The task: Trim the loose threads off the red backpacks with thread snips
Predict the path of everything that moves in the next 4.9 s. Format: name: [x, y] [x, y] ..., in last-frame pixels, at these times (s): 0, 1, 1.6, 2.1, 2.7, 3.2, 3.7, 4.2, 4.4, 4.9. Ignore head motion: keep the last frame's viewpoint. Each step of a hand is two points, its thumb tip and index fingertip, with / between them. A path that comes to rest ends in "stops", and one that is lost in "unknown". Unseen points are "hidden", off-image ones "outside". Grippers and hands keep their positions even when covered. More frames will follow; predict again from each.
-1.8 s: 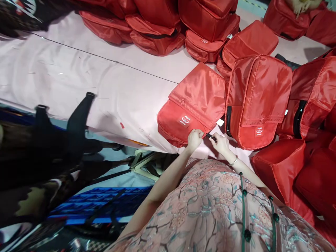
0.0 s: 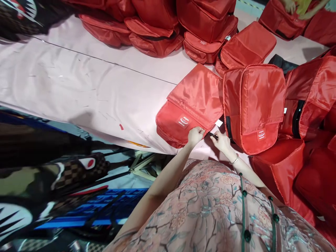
red backpack with white logo: [191, 106] [191, 106] [191, 117] [191, 117] [193, 118] [192, 120] [190, 118] stops
black thread snips: [213, 135] [202, 127] [190, 129] [188, 128] [189, 130] [187, 131] [186, 129] [188, 127] [184, 128] [191, 120]
left hand: [204, 131]/[204, 133] [189, 142]/[193, 135] [189, 142]/[183, 132] [189, 142]/[183, 132] [189, 142]/[183, 132] [188, 144]/[181, 133] [187, 144]/[181, 132] [186, 143]/[180, 132] [186, 143]/[180, 132] [179, 136]/[179, 132]
right hand: [212, 137]/[215, 136] [202, 129]/[203, 127] [192, 132]/[193, 130] [192, 131]/[193, 129] [192, 131]/[193, 128] [190, 133]/[191, 130] [189, 131]/[190, 129] [190, 121]/[191, 128] [187, 122]/[190, 128] [191, 111]/[192, 119]

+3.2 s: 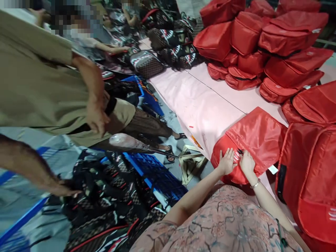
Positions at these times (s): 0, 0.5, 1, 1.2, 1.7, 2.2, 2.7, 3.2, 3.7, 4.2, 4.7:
black thread snips: [240, 152] [240, 150] [243, 149] [240, 148] [252, 146] [252, 162] [245, 159] [243, 153] [239, 150] [241, 151] [243, 151]
left hand: [237, 164]/[235, 152] [237, 163]/[236, 151] [237, 162]/[236, 150] [237, 162]/[235, 150] [233, 153]/[233, 150] unknown
right hand: [242, 155]/[244, 153] [242, 153]/[243, 151] [247, 145]/[244, 151] [245, 145]/[244, 151] [256, 139]/[253, 146] [251, 165]/[252, 165] [243, 161]/[246, 160] [244, 155]/[244, 154] [241, 154]/[242, 151] [242, 153]/[243, 151] [244, 154]/[245, 152]

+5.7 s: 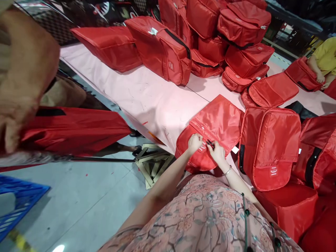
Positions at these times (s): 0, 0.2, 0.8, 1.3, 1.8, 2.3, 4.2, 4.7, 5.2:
red backpack with white logo: [211, 132] [210, 131] [209, 131] [208, 133] [207, 135] [202, 124] hidden hidden outside
red backpack with white logo: [270, 147] [270, 147] [270, 147] [270, 147] [270, 147] [270, 147] hidden [258, 153] [255, 150]
black thread snips: [210, 143] [208, 143] [206, 141] [205, 141] [217, 149] [232, 157] hidden [252, 157] [277, 177]
left hand: [200, 137]/[201, 139] [201, 136]/[201, 140] [201, 137]/[200, 140] [200, 138]/[200, 141] [182, 137]/[177, 133] [175, 121]/[175, 119] unknown
right hand: [209, 145]/[212, 144] [207, 144]/[210, 143] [205, 143]/[208, 142] [205, 143]/[207, 142] [217, 151]/[217, 152] [232, 161]/[232, 160] unknown

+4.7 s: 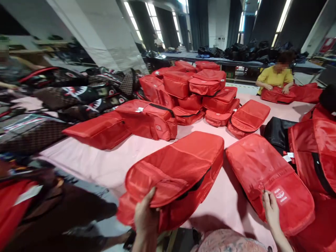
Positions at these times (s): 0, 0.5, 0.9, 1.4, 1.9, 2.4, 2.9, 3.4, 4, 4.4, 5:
red backpack with white logo: hidden [144, 74] [165, 107] stops
red backpack with white logo: [268, 181] [265, 177] [263, 178] [240, 172] [221, 166] stops
black thread snips: [264, 188] [302, 201] [308, 187] [276, 193] [246, 192] [245, 192] [221, 181] [219, 179] stops
right hand: [266, 195]/[264, 194] [298, 201]/[299, 200] [307, 185]/[309, 183] [273, 192]/[272, 194] [243, 192]/[245, 196] [243, 192]/[245, 197] [222, 183]/[223, 180] stops

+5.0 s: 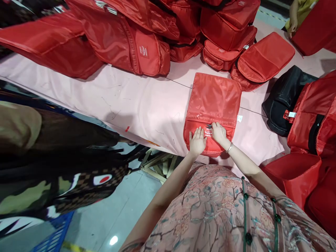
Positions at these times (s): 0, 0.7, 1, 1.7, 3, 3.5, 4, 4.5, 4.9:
black thread snips: [209, 126] [209, 126] [210, 127] [210, 126] [210, 127] [209, 126] [209, 126] [213, 128] [215, 129]

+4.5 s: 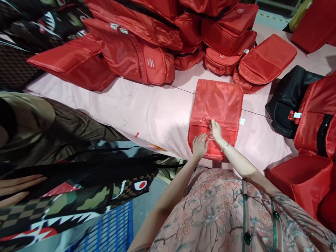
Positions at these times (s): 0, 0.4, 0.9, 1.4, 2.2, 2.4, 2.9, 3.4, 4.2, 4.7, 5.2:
red backpack with white logo: [216, 119] [215, 119] [217, 120] [217, 121] [215, 120] [215, 119] [222, 122] [222, 122] [204, 125] [190, 121] [202, 114]
black thread snips: [215, 131] [218, 132] [214, 133] [212, 133] [207, 134] [206, 135] [206, 143] [205, 145] [246, 132] [231, 96] [227, 139]
left hand: [207, 140]/[208, 135] [208, 130]/[206, 129] [204, 130]/[205, 131] [204, 131]/[205, 131] [187, 135]/[187, 133] [188, 133]/[189, 133] [200, 144]/[201, 147] [199, 145]/[200, 147] [173, 133]/[172, 134] [185, 156]/[185, 158] [195, 123]/[195, 119]

